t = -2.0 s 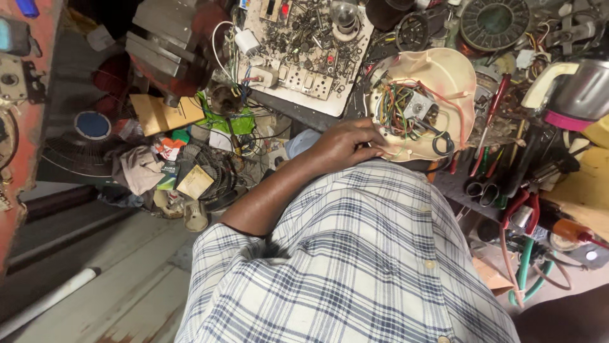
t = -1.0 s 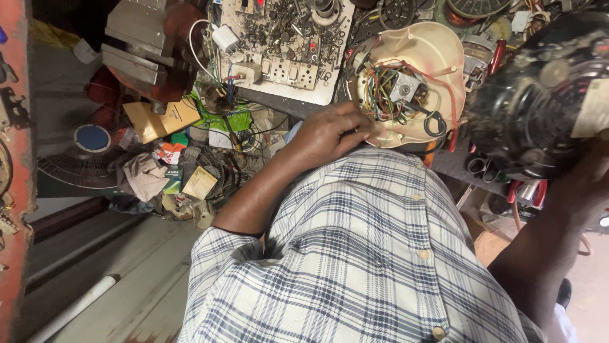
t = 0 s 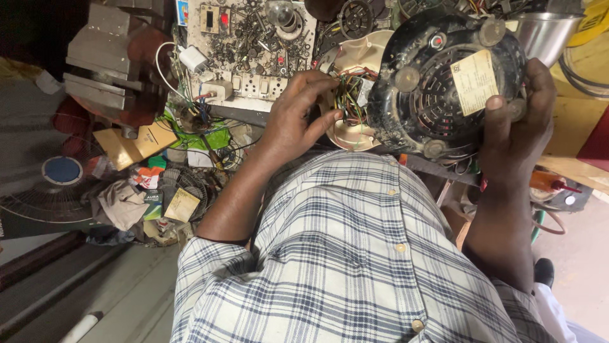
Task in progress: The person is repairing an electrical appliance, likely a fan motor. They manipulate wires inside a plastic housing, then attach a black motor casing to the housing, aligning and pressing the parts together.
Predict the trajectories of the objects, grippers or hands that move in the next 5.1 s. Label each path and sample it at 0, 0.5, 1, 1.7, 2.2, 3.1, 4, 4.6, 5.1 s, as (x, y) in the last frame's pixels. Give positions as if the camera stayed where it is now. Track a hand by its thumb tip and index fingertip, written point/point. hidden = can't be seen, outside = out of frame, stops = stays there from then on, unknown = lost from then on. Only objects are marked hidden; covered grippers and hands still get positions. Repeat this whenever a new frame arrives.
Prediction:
black vented base cover: (447, 86) (482, 94) (400, 85) (396, 91) (394, 72) (402, 71) (434, 66) (382, 79) (350, 89)
left hand: (339, 115)/(334, 81) (303, 107)/(293, 82) (323, 109)/(316, 78) (332, 133)/(328, 102) (330, 67)/(336, 62) (338, 72)/(337, 59) (374, 107)/(372, 66) (321, 76)/(313, 48) (291, 88)/(287, 43)
right hand: (497, 103)/(533, 71) (530, 110)/(547, 77) (448, 87)/(468, 50) (435, 106)/(491, 45) (475, 65)/(470, 36) (463, 76)/(475, 35) (498, 66)/(497, 39) (445, 144)/(464, 89) (411, 171)/(428, 112)

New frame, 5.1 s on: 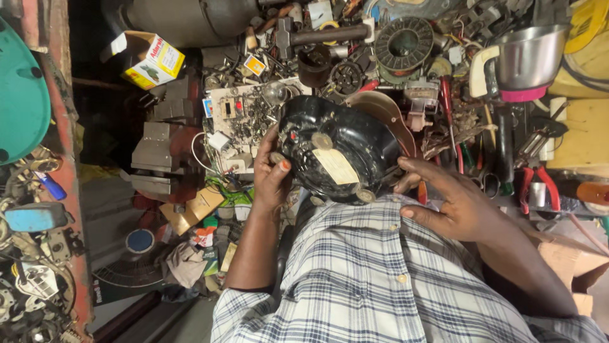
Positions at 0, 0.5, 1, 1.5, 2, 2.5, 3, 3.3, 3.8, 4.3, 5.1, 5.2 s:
black vented base cover: (338, 150) (341, 153) (351, 140) (364, 99) (328, 105) (293, 108) (314, 105) (329, 113) (354, 148) (338, 162) (367, 144) (367, 142)
left hand: (284, 163)/(282, 124) (293, 139)/(304, 129) (300, 135)/(302, 122) (303, 109)/(302, 91) (270, 114)/(277, 98) (243, 127)/(237, 110) (270, 119)/(264, 105) (286, 123)/(277, 106) (311, 143)/(309, 113) (309, 141)/(305, 118) (347, 116)/(331, 104) (348, 116)/(330, 106)
right hand: (405, 214)/(403, 161) (398, 206)/(400, 154) (407, 176)/(410, 131) (429, 114)/(440, 75) (425, 131)/(427, 95) (428, 181)/(431, 165) (435, 173)/(439, 151) (448, 165)/(455, 144) (442, 169)/(449, 140) (388, 191)/(396, 148) (412, 165)/(422, 133) (415, 163)/(424, 132)

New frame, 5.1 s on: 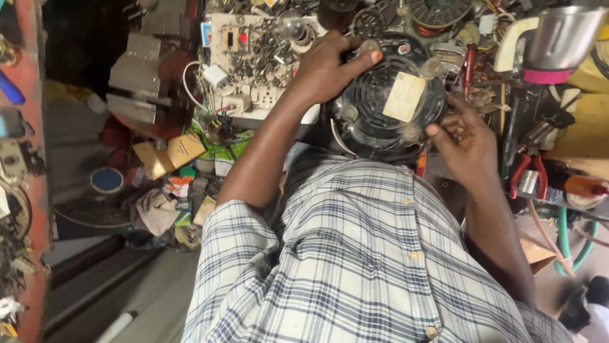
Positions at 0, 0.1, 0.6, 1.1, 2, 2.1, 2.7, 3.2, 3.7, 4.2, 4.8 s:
left hand: (379, 59)/(359, 45) (380, 60)/(356, 48) (387, 62)/(362, 42) (387, 67)/(364, 44) (394, 65)/(376, 40) (393, 67)/(377, 40) (356, 67)/(358, 41) (336, 112)/(341, 55) (332, 132)/(343, 54) (341, 128)/(354, 54) (349, 134)/(345, 33)
right hand: (429, 130)/(448, 97) (433, 128)/(449, 97) (449, 126)/(463, 98) (446, 128)/(462, 97) (435, 147)/(454, 110) (434, 148)/(454, 111) (433, 152)/(456, 114) (415, 160)/(456, 94) (412, 165)/(451, 90) (409, 154)/(442, 91) (423, 153)/(453, 87)

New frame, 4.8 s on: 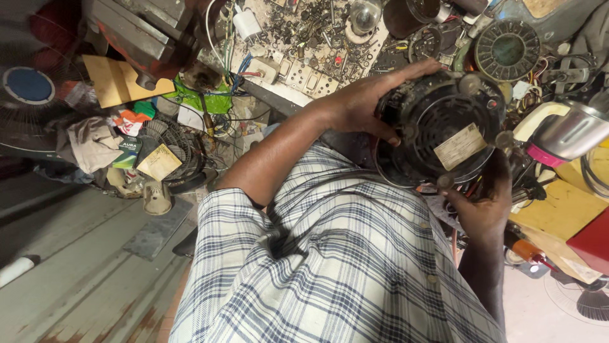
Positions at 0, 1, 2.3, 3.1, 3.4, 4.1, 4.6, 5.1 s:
black vented base cover: (441, 131) (513, 165) (512, 146) (523, 165) (513, 171) (513, 182) (507, 183) (487, 113)
left hand: (395, 154)/(433, 59) (481, 206)/(517, 81) (455, 182)/(502, 114) (438, 183)/(471, 126) (435, 165)/(457, 126) (428, 181)/(439, 164) (427, 189)/(444, 169) (414, 122)/(429, 99)
right hand: (443, 190)/(492, 145) (495, 222)/(554, 181) (562, 118)/(554, 92) (575, 141)/(592, 111) (558, 155)/(579, 127) (542, 186)/outside (531, 187)/outside (549, 157)/(595, 121)

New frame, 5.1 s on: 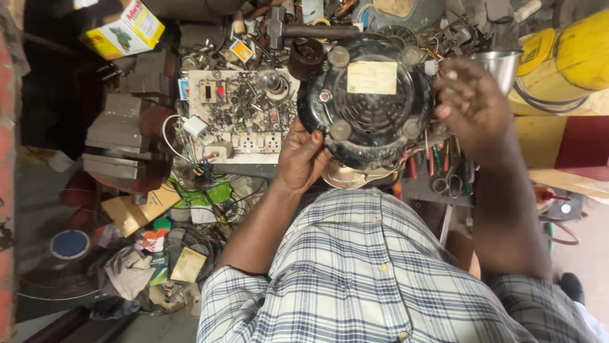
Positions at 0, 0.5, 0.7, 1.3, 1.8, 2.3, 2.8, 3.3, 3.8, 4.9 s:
black vented base cover: (367, 101) (369, 88) (366, 94) (347, 141) (332, 135) (330, 132) (343, 155) (351, 155) (357, 152) (357, 142)
maroon and cream appliance housing with wires: (357, 175) (357, 175) (357, 175) (357, 175) (357, 175) (354, 170) (349, 202) stops
left hand: (319, 133)/(322, 112) (317, 123)/(320, 108) (317, 132)/(318, 117) (290, 146)/(302, 138) (274, 143)/(281, 125) (276, 144)/(281, 122) (302, 170)/(303, 146) (318, 169)/(319, 148) (323, 174)/(310, 175) (344, 124)/(334, 103)
right hand: (439, 108)/(452, 67) (429, 107)/(438, 77) (416, 118)/(431, 83) (400, 166)/(409, 135) (398, 173)/(404, 138) (382, 172)/(398, 148) (411, 189)/(427, 141) (394, 179)/(413, 126) (398, 173)/(410, 127) (385, 179)/(395, 169)

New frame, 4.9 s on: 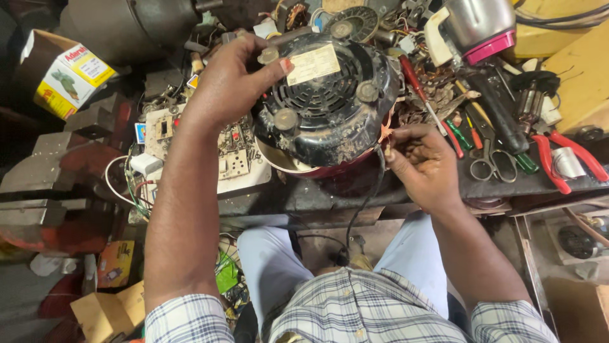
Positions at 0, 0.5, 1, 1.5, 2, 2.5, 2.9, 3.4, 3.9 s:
black vented base cover: (325, 99) (323, 98) (301, 79) (319, 99) (324, 97) (324, 104) (322, 102) (321, 104) (316, 102)
maroon and cream appliance housing with wires: (324, 168) (324, 168) (324, 168) (324, 168) (324, 168) (324, 168) (324, 168) (323, 174) (304, 175)
left hand: (291, 66)/(277, 53) (279, 56)/(259, 60) (233, 39)/(214, 57) (261, 65)/(241, 79) (262, 69)/(242, 82) (267, 77)/(246, 90) (264, 79)/(246, 90) (271, 82)/(251, 84) (257, 111)/(260, 67)
right hand: (390, 154)/(399, 134) (397, 142)/(393, 137) (397, 106)/(391, 92) (393, 109)/(398, 85) (394, 119)/(389, 63) (396, 127)/(389, 76) (396, 124)/(388, 73) (384, 136)/(395, 68) (368, 159)/(396, 76)

